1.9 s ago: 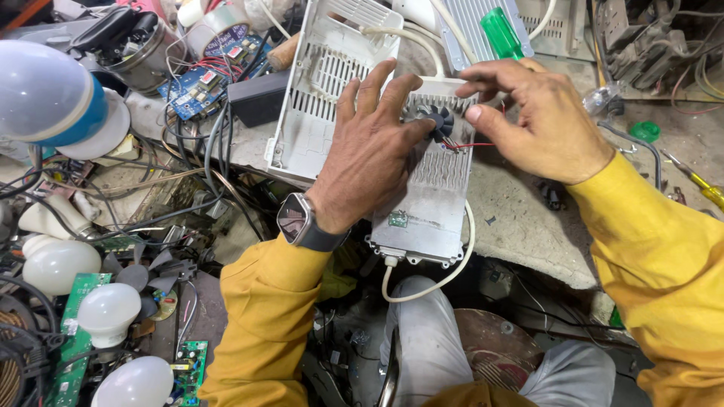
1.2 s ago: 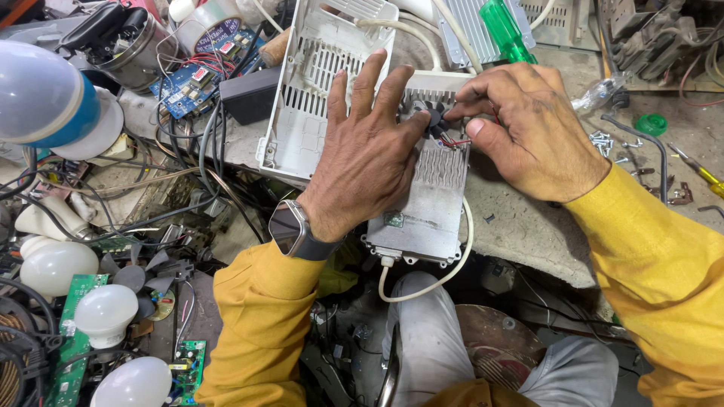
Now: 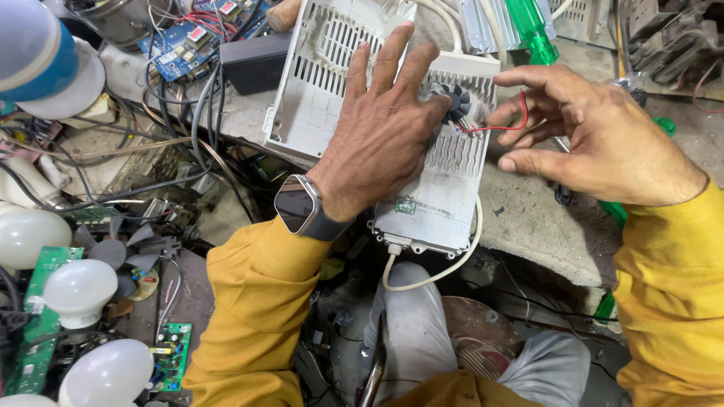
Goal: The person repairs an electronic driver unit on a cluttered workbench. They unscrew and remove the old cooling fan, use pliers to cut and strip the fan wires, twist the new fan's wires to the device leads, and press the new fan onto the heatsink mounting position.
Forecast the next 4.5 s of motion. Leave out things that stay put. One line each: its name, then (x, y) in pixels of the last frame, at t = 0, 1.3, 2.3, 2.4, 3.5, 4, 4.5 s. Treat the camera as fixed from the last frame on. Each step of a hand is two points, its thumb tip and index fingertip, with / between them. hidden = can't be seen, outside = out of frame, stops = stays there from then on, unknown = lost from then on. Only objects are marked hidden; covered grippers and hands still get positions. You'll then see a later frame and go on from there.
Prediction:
small black cooling fan with red wire: (450, 104) (464, 103) (462, 102) (463, 103) (454, 103) (455, 101) (470, 101)
left hand: (433, 121)/(445, 110) (432, 133)/(434, 129) (420, 129)/(451, 108) (420, 129)/(451, 108) (434, 124)/(447, 106) (448, 126)/(459, 85) (474, 122)/(474, 91)
right hand: (510, 163)/(497, 83) (494, 134)/(500, 126) (497, 155)/(474, 130) (497, 156)/(475, 129) (474, 138)/(477, 108) (512, 84)/(499, 85) (550, 93)/(606, 23)

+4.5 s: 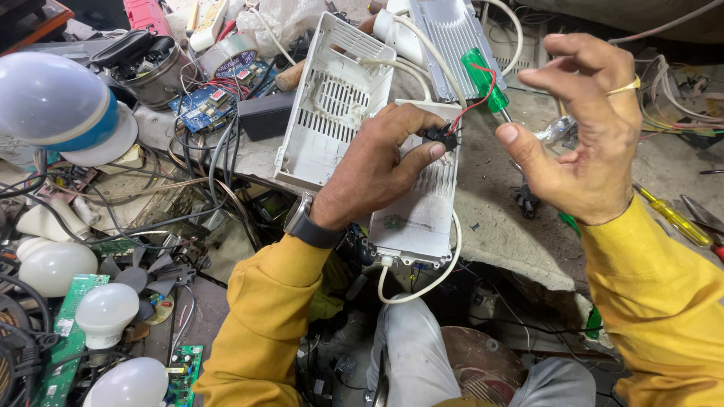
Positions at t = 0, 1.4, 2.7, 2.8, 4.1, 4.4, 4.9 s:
small black cooling fan with red wire: (439, 136) (443, 130) (453, 134) (452, 132) (456, 132) (441, 126) (429, 142)
left hand: (444, 151)/(441, 128) (449, 144)/(442, 122) (458, 146)/(447, 124) (456, 145)/(445, 125) (453, 142)/(445, 123) (434, 139)/(429, 120) (407, 145)/(418, 136)
right hand: (495, 125)/(524, 76) (467, 143)/(476, 128) (478, 141)/(482, 137) (477, 145)/(482, 143) (471, 156)/(480, 159) (456, 150)/(455, 139) (445, 167)/(435, 155)

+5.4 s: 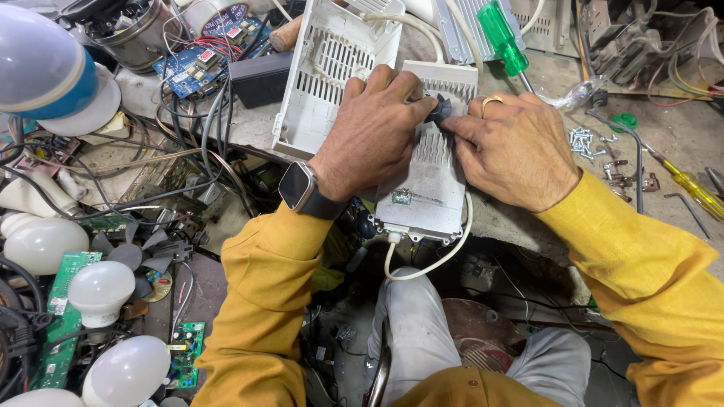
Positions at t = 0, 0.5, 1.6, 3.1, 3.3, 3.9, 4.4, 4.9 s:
left hand: (408, 127)/(430, 103) (417, 119)/(435, 107) (405, 123)/(434, 113) (421, 139)/(428, 117) (412, 131)/(429, 112) (395, 109)/(416, 68) (380, 82)/(387, 24) (392, 123)/(418, 102)
right hand: (459, 143)/(449, 128) (462, 137)/(447, 123) (452, 101)/(456, 90) (489, 99)/(498, 80) (459, 138)/(448, 106) (445, 142)/(441, 118) (439, 152)/(445, 120) (427, 163)/(447, 123)

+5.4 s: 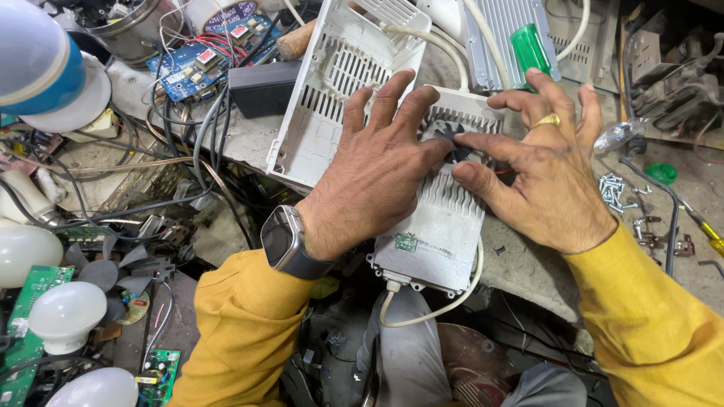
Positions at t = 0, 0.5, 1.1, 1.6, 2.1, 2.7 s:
left hand: (412, 162)/(443, 146) (423, 163)/(442, 142) (432, 170)/(445, 148) (430, 166)/(446, 145) (416, 171)/(443, 134) (401, 141)/(437, 101)
right hand: (455, 179)/(464, 150) (480, 161)/(461, 148) (487, 159)/(459, 143) (512, 134)/(494, 89) (601, 96)/(565, 60) (628, 86)/(585, 62)

